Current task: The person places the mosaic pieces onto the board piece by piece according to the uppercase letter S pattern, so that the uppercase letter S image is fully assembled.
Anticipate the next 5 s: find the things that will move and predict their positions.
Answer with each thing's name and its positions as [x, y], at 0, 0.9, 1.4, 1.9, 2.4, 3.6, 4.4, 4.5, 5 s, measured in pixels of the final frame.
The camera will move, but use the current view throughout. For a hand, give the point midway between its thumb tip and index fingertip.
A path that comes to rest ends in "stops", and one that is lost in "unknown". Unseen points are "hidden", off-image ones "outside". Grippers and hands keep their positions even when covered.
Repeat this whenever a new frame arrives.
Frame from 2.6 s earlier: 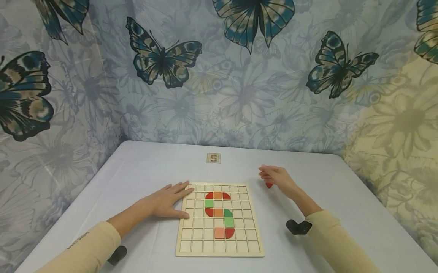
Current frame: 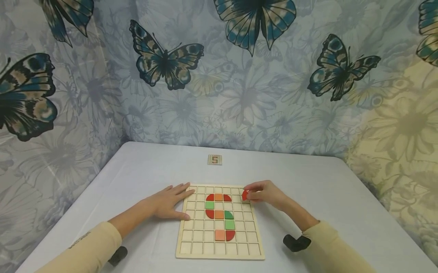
red quarter-circle mosaic piece: [245, 195] [227, 213] [220, 223] [217, 219] [217, 218] [210, 224] [207, 229] [208, 230] [210, 235]
right hand: [251, 194] [233, 211] [224, 221] [222, 218] [221, 215] [212, 223] [211, 227] [211, 228] [213, 231]

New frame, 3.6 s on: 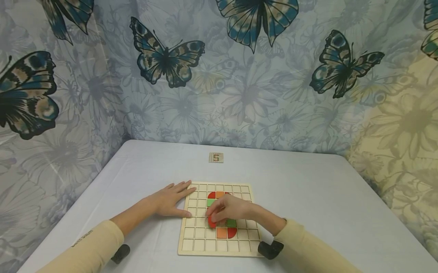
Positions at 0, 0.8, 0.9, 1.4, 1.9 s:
red quarter-circle mosaic piece: [211, 221] [209, 227] [209, 228] [211, 232] [211, 233]

